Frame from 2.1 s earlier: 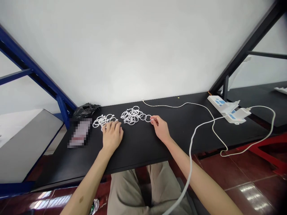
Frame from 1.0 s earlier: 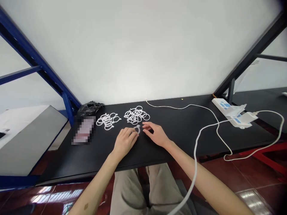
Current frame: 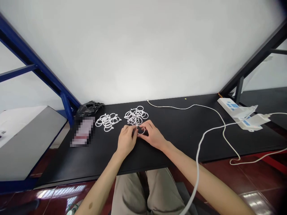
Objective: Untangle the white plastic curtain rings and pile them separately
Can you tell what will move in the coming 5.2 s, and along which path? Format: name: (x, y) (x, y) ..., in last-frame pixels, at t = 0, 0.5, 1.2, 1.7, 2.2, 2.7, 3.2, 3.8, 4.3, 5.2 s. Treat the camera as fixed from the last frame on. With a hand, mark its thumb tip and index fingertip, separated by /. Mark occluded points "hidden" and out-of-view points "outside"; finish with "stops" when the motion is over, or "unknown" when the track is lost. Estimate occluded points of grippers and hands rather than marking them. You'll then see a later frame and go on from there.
white plastic curtain ring: (141, 130) (136, 134) (137, 131) (98, 126) (100, 126) hidden hidden hidden hidden hidden
white plastic curtain ring: hidden hidden hidden hidden (144, 117) (145, 117) (134, 129) stops
left hand: (137, 130)/(137, 128) (134, 129)/(136, 130) (140, 133)/(139, 126) (103, 127)/(96, 120) (104, 127)/(99, 122) (138, 132)/(139, 129) (132, 126)/(135, 125) (134, 127)/(137, 124) (138, 130)/(139, 122) (140, 131)/(140, 123)
right hand: (138, 135)/(139, 128) (141, 132)/(137, 130) (143, 129)/(139, 129) (146, 123)/(144, 118) (147, 121)/(146, 121) (149, 116)/(148, 116) (138, 132)/(134, 132) (140, 129)/(137, 128) (142, 125)/(139, 124) (141, 126)/(139, 125)

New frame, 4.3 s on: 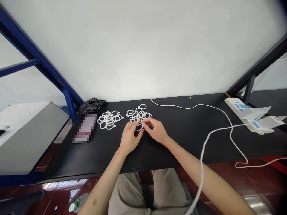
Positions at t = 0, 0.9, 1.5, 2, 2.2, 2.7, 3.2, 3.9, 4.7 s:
white plastic curtain ring: hidden hidden (134, 111) (134, 111) (134, 111) (136, 114) (140, 116) (136, 118) (136, 119)
left hand: (141, 129)/(141, 121) (142, 130)/(142, 122) (114, 112)/(112, 107) (132, 116)/(134, 115) (134, 115)/(135, 114) (136, 115)/(138, 111) (136, 116)/(137, 110) (133, 113)/(135, 112) (138, 117)/(138, 112)
right hand: (144, 124)/(142, 122) (144, 124)/(142, 124) (137, 124)/(138, 116) (139, 117)/(141, 110) (142, 114)/(142, 109) (139, 117)/(134, 113) (138, 116)/(139, 116) (139, 117)/(135, 115) (141, 114)/(138, 114)

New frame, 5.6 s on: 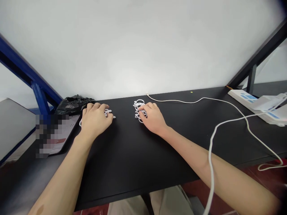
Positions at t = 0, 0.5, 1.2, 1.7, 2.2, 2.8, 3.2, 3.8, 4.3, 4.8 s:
white plastic curtain ring: hidden (140, 115) (134, 116) (126, 116) (122, 116) (128, 117) (128, 117) hidden hidden hidden
left hand: (110, 113)/(109, 109) (120, 112)/(122, 110) (136, 121)/(136, 112) (127, 111)/(132, 113) (126, 110)/(131, 113) (133, 119)/(133, 112) (134, 119)/(133, 114) (118, 121)/(117, 117) (131, 120)/(132, 119) (137, 123)/(136, 114)
right hand: (141, 112)/(138, 111) (138, 117)/(138, 114) (133, 112)/(136, 114) (133, 115)/(131, 111) (131, 119)/(125, 116) (135, 113)/(130, 114) (135, 113)/(131, 115) (144, 111)/(141, 112) (141, 115)/(141, 118) (135, 111)/(136, 112)

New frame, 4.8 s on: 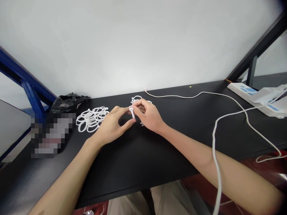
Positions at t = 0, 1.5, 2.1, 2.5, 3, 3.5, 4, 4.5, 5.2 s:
white plastic curtain ring: (132, 112) (111, 117) hidden hidden hidden hidden hidden hidden hidden
white plastic curtain ring: hidden hidden (147, 123) (146, 122) (140, 117) (128, 121) (128, 114) (130, 115) (131, 117)
left hand: (134, 119)/(134, 111) (116, 119)/(116, 110) (104, 125)/(101, 114) (121, 127)/(125, 118) (141, 121)/(140, 113) (124, 115)/(130, 113) (127, 115)/(129, 105) (134, 118)/(132, 110) (135, 119)/(134, 113)
right hand: (132, 107)/(133, 108) (134, 109)/(130, 105) (145, 109)/(142, 112) (145, 125)/(141, 122) (140, 109)/(143, 112) (137, 125)/(131, 120) (134, 118)/(132, 114) (138, 112)/(133, 111) (138, 113)/(135, 114)

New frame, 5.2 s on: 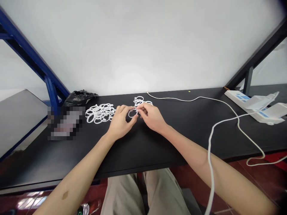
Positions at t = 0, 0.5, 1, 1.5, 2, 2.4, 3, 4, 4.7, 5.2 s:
white plastic curtain ring: (133, 113) (103, 105) hidden hidden hidden hidden hidden hidden hidden hidden
white plastic curtain ring: hidden (142, 110) (136, 107) (132, 111) (131, 113) (132, 114) (131, 117) (131, 116) hidden hidden
white plastic curtain ring: hidden hidden hidden hidden hidden hidden hidden hidden (139, 108) (131, 114)
left hand: (136, 115)/(136, 110) (108, 106)/(101, 100) (126, 110)/(123, 101) (133, 117)/(132, 105) (133, 117)/(133, 108) (134, 117)/(133, 113) (134, 120)/(135, 112) (135, 118)/(134, 111) (108, 107)/(104, 102) (130, 113)/(129, 112)
right hand: (139, 110)/(136, 111) (141, 115)/(140, 113) (138, 111)/(138, 113) (133, 116)/(134, 117) (135, 112)/(135, 111) (138, 114)/(134, 114) (137, 115)/(132, 114) (136, 113)/(133, 112) (143, 112)/(141, 109) (131, 118)/(133, 120)

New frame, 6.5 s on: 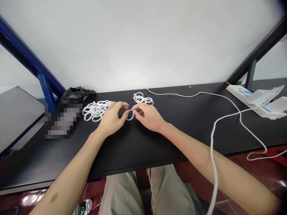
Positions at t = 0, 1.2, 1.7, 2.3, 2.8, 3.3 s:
white plastic curtain ring: hidden hidden (139, 107) (128, 115) (128, 115) (129, 113)
left hand: (128, 111)/(129, 108) (111, 104)/(105, 98) (122, 107)/(122, 105) (126, 109)/(129, 109) (127, 110)/(129, 109) (133, 117)/(132, 108)
right hand: (135, 112)/(132, 112) (143, 105)/(141, 97) (141, 108)/(141, 110) (133, 112)/(128, 111) (134, 112)/(129, 112) (135, 110)/(132, 110)

